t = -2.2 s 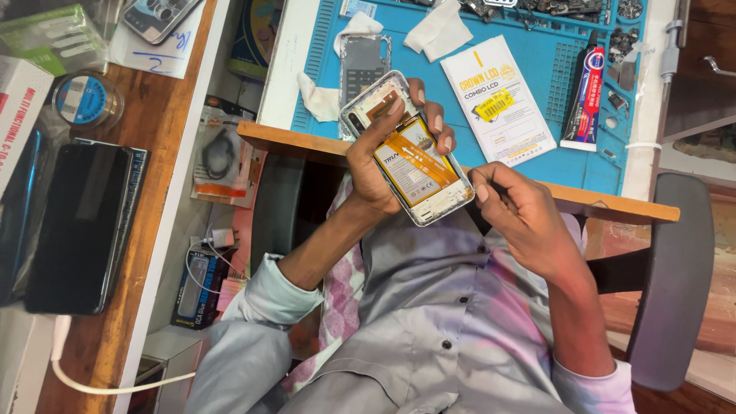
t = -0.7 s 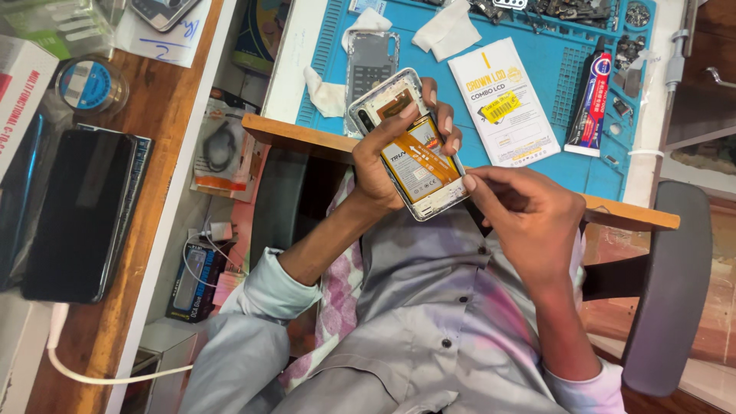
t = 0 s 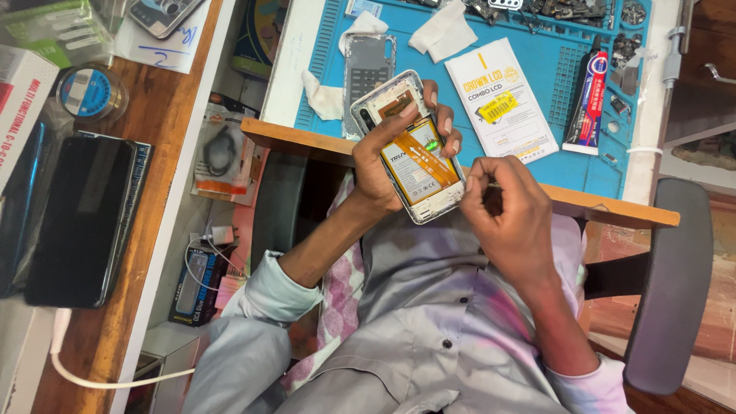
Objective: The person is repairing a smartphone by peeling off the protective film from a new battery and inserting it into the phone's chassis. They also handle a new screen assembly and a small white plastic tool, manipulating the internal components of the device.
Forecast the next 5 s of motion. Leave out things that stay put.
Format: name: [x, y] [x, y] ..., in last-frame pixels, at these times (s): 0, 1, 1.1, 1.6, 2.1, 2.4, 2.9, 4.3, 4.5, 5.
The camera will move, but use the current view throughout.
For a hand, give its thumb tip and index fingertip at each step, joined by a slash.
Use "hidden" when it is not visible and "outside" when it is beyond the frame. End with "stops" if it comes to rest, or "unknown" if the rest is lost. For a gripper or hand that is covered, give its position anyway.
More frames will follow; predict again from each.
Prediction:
opened smartphone with exposed battery: [408, 147] [411, 149] [411, 150] [412, 150] [406, 148] [406, 148] [406, 150] [454, 147] [460, 153] [469, 172]
left hand: [408, 110]/[429, 105] [404, 113]/[427, 108] [408, 116]/[428, 111] [416, 118]/[435, 112] [402, 107]/[427, 103] [406, 113]/[429, 107] [409, 117]/[429, 105] [486, 168]/[472, 79] [492, 174]/[481, 114] [498, 188]/[491, 146]
right hand: [471, 180]/[476, 176] [468, 185]/[472, 176] [469, 185]/[475, 177] [462, 184]/[474, 183] [481, 181]/[481, 178] [466, 181]/[470, 174] [460, 182]/[471, 179] [536, 157]/[536, 122] [569, 152]/[539, 137] [561, 156]/[539, 142]

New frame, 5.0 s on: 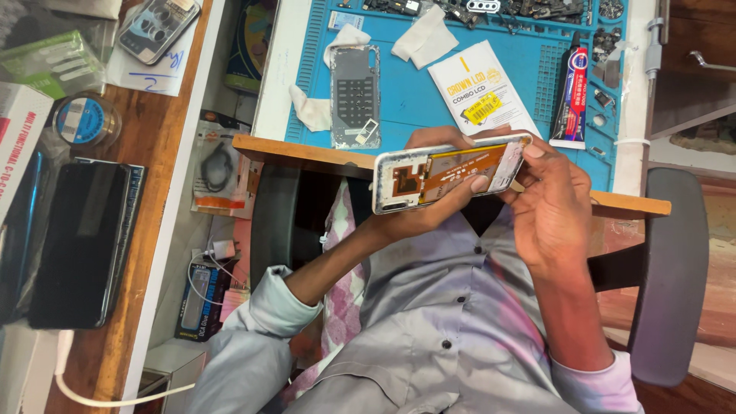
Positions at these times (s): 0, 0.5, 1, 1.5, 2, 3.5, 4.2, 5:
opened smartphone with exposed battery: [451, 173] [449, 176] [440, 180] [443, 189] [444, 186] [435, 170] [440, 173] [442, 174]
left hand: [479, 186]/[467, 145] [478, 188]/[464, 150] [470, 186]/[451, 153] [467, 189]/[455, 168] [473, 195]/[457, 163] [465, 177]/[442, 139] [470, 180]/[448, 143] [470, 180]/[449, 143]
right hand: [538, 150]/[517, 138] [531, 155]/[509, 140] [515, 146]/[531, 127] [510, 148]/[523, 143] [521, 158]/[533, 151] [515, 147]/[517, 133] [517, 155]/[501, 129] [520, 146]/[502, 125]

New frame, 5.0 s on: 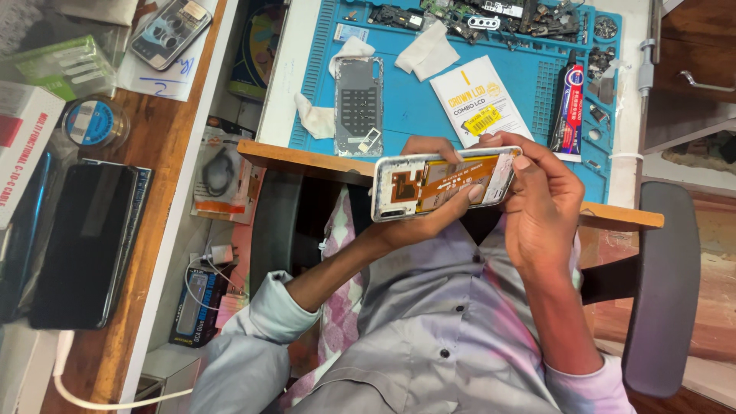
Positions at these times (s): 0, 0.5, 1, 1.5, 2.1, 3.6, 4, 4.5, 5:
right hand: [521, 158]/[503, 138] [512, 165]/[498, 141] [510, 171]/[495, 145] [521, 164]/[496, 140] [511, 168]/[495, 144] [516, 169]/[494, 146] [515, 172]/[496, 142] [520, 167]/[499, 140] [514, 173]/[512, 130]

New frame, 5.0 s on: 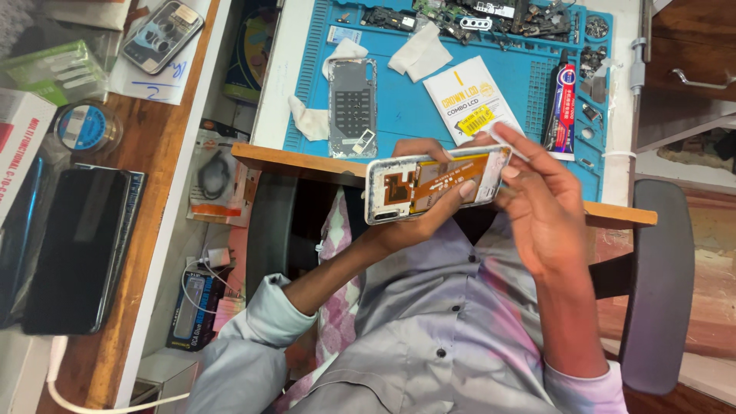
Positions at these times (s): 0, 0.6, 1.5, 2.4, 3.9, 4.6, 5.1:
opened smartphone with exposed battery: [437, 184] [433, 184] [412, 161] [426, 196] [392, 163] [412, 177] [414, 183]
small white plastic strip: [507, 143] [546, 164] [604, 195] hidden hidden hidden hidden
left hand: [465, 187]/[445, 157] [463, 183]/[445, 155] [443, 164]/[416, 131] [459, 190]/[430, 169] [425, 163]/[392, 131] [441, 177]/[417, 145] [443, 174]/[431, 137]
right hand: [506, 171]/[504, 128] [498, 157]/[509, 150] [648, 165]/[616, 186] [492, 154]/[503, 153] [673, 157]/[690, 164] [506, 172]/[488, 155] [487, 176]/[477, 158]

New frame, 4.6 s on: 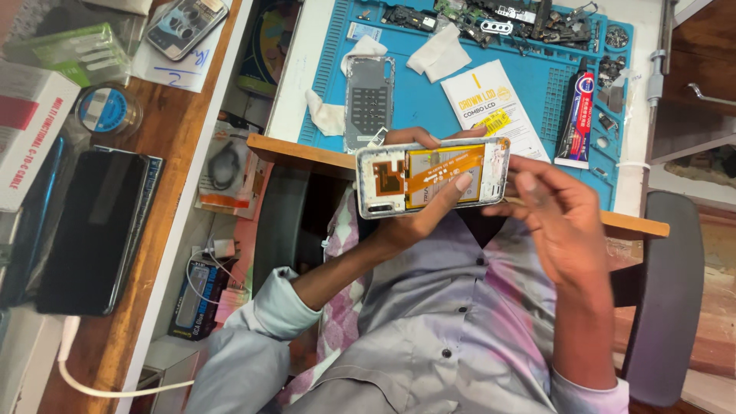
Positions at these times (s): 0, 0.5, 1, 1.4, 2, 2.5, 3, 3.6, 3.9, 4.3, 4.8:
opened smartphone with exposed battery: [432, 177] [432, 183] [419, 208] [417, 203] [423, 154] [393, 156] [380, 164] [433, 174] [451, 180] [461, 186] [458, 186]
left hand: [461, 178]/[439, 145] [464, 175]/[454, 138] [477, 191]/[461, 157] [470, 191]/[463, 153] [416, 149]/[420, 132] [398, 136]/[407, 121] [342, 126]/[399, 111] [434, 140]/[435, 129] [459, 146]/[454, 137] [481, 161]/[465, 144] [479, 161]/[463, 147]
right hand: [526, 176]/[508, 159] [506, 179]/[496, 161] [494, 189]/[481, 169] [489, 191]/[473, 172] [476, 202]/[450, 191] [437, 221]/[434, 199] [422, 226]/[425, 211] [463, 200]/[462, 164] [469, 199]/[470, 162] [484, 202]/[481, 166] [486, 200]/[478, 168]

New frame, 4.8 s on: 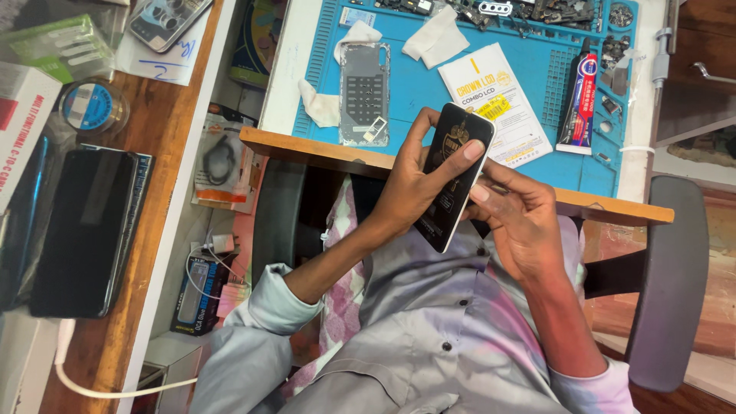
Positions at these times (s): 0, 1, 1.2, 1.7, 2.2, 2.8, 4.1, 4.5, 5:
right hand: [481, 191]/[473, 157] [478, 190]/[471, 167] [480, 191]/[471, 170] [479, 187]/[468, 169] [478, 187]/[467, 166] [478, 188]/[467, 167] [478, 188]/[466, 174] [478, 188]/[465, 175] [477, 185]/[464, 168]

